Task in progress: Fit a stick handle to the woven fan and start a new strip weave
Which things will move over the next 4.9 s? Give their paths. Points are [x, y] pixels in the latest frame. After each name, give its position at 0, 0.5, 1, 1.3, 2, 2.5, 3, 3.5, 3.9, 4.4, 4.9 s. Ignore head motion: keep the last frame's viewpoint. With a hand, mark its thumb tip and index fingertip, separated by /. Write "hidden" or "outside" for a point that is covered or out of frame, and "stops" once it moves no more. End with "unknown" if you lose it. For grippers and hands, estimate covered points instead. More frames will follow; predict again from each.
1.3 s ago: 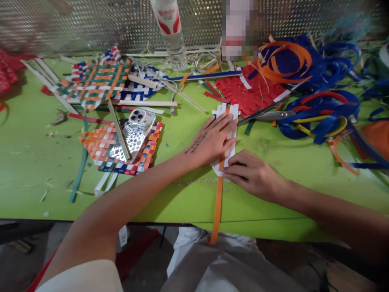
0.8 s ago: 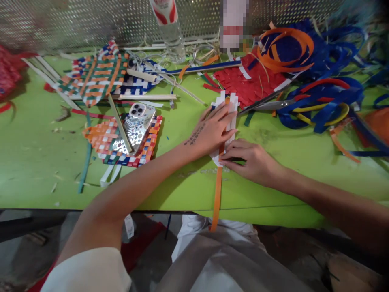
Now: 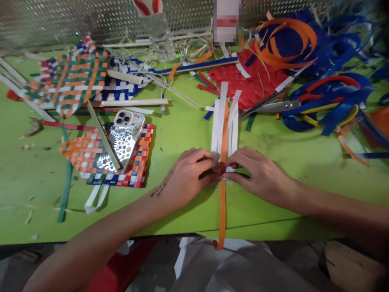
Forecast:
left hand: [219, 172]/[219, 170] [216, 170]/[219, 169] [216, 170]/[219, 172] [216, 173]/[220, 175] [217, 178]/[225, 173] [219, 180]/[225, 171] [222, 179]/[224, 173] [218, 179]/[224, 173] [219, 180]/[225, 172] [229, 186]/[228, 170] [217, 180]/[227, 173]
right hand: [225, 173]/[225, 171] [229, 173]/[228, 172] [228, 175]/[226, 175] [232, 175]/[229, 175] [237, 177]/[232, 179] [235, 177]/[233, 179] [235, 177]/[233, 179] [235, 177]/[234, 180] [235, 172]/[234, 176] [235, 174]/[231, 173] [236, 170]/[225, 168]

